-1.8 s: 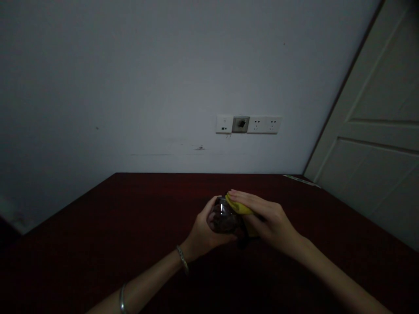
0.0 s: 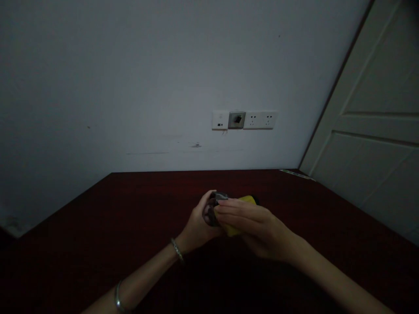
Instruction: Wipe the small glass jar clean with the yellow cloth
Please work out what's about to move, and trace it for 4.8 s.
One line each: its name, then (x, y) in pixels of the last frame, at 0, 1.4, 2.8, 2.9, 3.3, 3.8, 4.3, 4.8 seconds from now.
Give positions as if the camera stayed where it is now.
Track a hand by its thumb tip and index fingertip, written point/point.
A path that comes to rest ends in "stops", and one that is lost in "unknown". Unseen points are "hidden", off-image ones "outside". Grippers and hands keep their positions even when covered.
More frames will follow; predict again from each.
right hand: (241, 227)/(217, 217) (239, 215)/(227, 202) (244, 215)/(228, 202) (245, 213)/(228, 201) (245, 215)/(228, 204) (244, 221)/(223, 210) (243, 215)/(226, 203) (243, 212)/(227, 200)

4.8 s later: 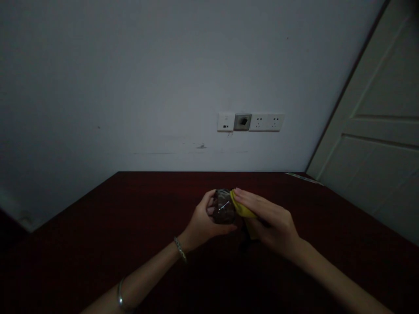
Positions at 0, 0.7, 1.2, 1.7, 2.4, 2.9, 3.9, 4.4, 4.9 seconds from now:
yellow cloth: (245, 212) (248, 210) (244, 214) (240, 215) (253, 207) (249, 207) (264, 200) (251, 208) (240, 222)
left hand: (237, 231)/(222, 194) (237, 234)/(222, 193) (235, 228)/(223, 194) (234, 232)/(223, 195) (236, 232)/(222, 195) (235, 229)/(222, 195) (239, 233)/(227, 196) (232, 218)/(223, 192) (236, 229)/(223, 194)
right hand: (250, 212)/(235, 199) (252, 209)/(238, 195) (250, 220)/(232, 207) (249, 217)/(230, 205) (244, 224)/(223, 218) (242, 228)/(221, 222) (246, 222)/(225, 214) (240, 228)/(221, 220) (244, 223)/(225, 213)

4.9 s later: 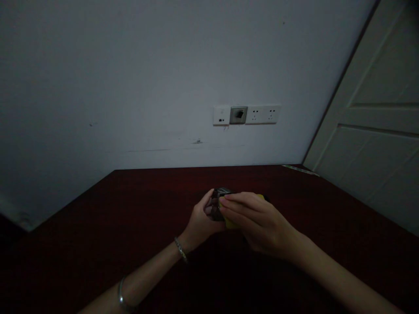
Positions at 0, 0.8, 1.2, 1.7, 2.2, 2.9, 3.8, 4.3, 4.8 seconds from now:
small glass jar: (217, 203) (220, 204) (222, 205) (224, 205) (228, 204) (218, 201) (220, 204) (216, 202) (219, 210)
yellow cloth: (236, 220) (239, 207) (238, 209) (239, 210) (244, 205) (247, 203) (239, 206) (233, 220) (241, 211)
left hand: (233, 225)/(219, 190) (232, 226)/(223, 195) (234, 222)/(225, 205) (236, 220)/(229, 204) (232, 231)/(219, 185) (228, 220)/(215, 189) (229, 227)/(214, 189) (227, 222)/(215, 188) (232, 235)/(219, 192)
right hand: (240, 220)/(220, 211) (233, 220)/(228, 185) (226, 235)/(225, 186) (229, 226)/(227, 189) (228, 226)/(234, 184) (242, 209)/(241, 171) (241, 214)/(226, 187) (238, 221)/(217, 206) (241, 210)/(224, 192)

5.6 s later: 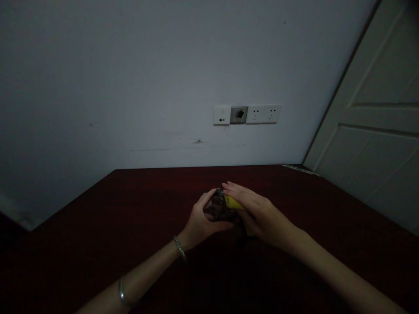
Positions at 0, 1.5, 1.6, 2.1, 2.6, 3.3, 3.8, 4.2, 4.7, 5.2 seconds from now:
yellow cloth: (236, 206) (234, 216) (234, 217) (246, 210) (238, 211) (238, 218) (244, 213) (246, 217) (229, 222) (233, 220)
right hand: (240, 208)/(223, 192) (242, 220)/(223, 200) (242, 222)/(224, 202) (243, 208)/(230, 189) (237, 217)/(226, 195) (240, 224)/(229, 202) (239, 211)/(228, 192) (238, 213)/(226, 195) (232, 225)/(216, 211) (234, 223)/(221, 206)

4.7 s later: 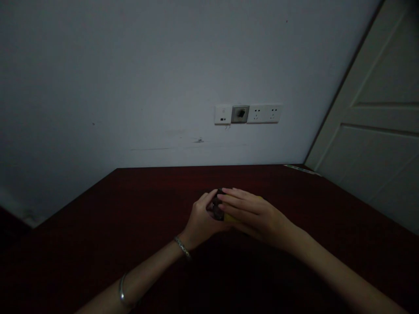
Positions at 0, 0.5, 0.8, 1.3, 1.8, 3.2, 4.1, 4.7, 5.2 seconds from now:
small glass jar: (217, 206) (218, 206) (226, 210) (229, 204) (230, 203) (225, 203) (223, 205) (224, 211) (219, 212)
yellow cloth: (230, 220) (234, 218) (251, 212) (245, 203) (245, 201) (241, 205) (242, 207) (248, 205) (238, 216)
left hand: (233, 224)/(221, 193) (237, 228)/(223, 192) (239, 236)/(225, 192) (236, 215)/(231, 196) (234, 205)/(233, 203) (232, 227)/(222, 189) (232, 226)/(221, 186) (232, 231)/(225, 188) (233, 232)/(226, 192)
right hand: (233, 223)/(218, 209) (235, 221)/(222, 204) (241, 202)/(229, 188) (234, 238)/(232, 179) (226, 225)/(232, 178) (235, 202)/(230, 179) (238, 214)/(232, 190) (242, 207)/(234, 185) (236, 226)/(222, 202)

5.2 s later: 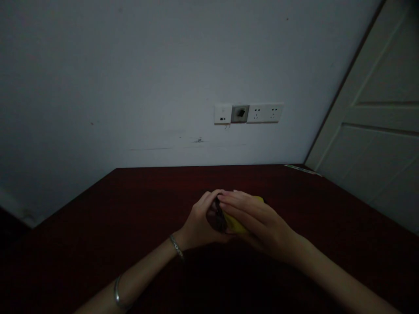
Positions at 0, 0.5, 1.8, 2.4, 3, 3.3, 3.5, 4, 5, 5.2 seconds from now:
small glass jar: (217, 215) (218, 203) (217, 196) (218, 200) (220, 208) (216, 206) (222, 197) (220, 214) (219, 199) (221, 208)
yellow cloth: (238, 221) (240, 226) (243, 217) (234, 218) (240, 211) (234, 220) (236, 224) (235, 214) (232, 237) (241, 212)
left hand: (233, 236)/(226, 194) (230, 226)/(220, 191) (228, 211)/(221, 191) (228, 217)/(222, 193) (234, 230)/(223, 195) (232, 225)/(224, 195) (224, 210)/(218, 192) (235, 237)/(225, 194) (221, 212)/(217, 190) (233, 230)/(220, 193)
right hand: (235, 231)/(221, 207) (233, 241)/(215, 218) (236, 215)/(226, 198) (233, 222)/(218, 204) (239, 212)/(225, 194) (234, 222)/(218, 207) (230, 232)/(211, 221) (236, 216)/(221, 199) (233, 235)/(215, 223) (241, 214)/(226, 198)

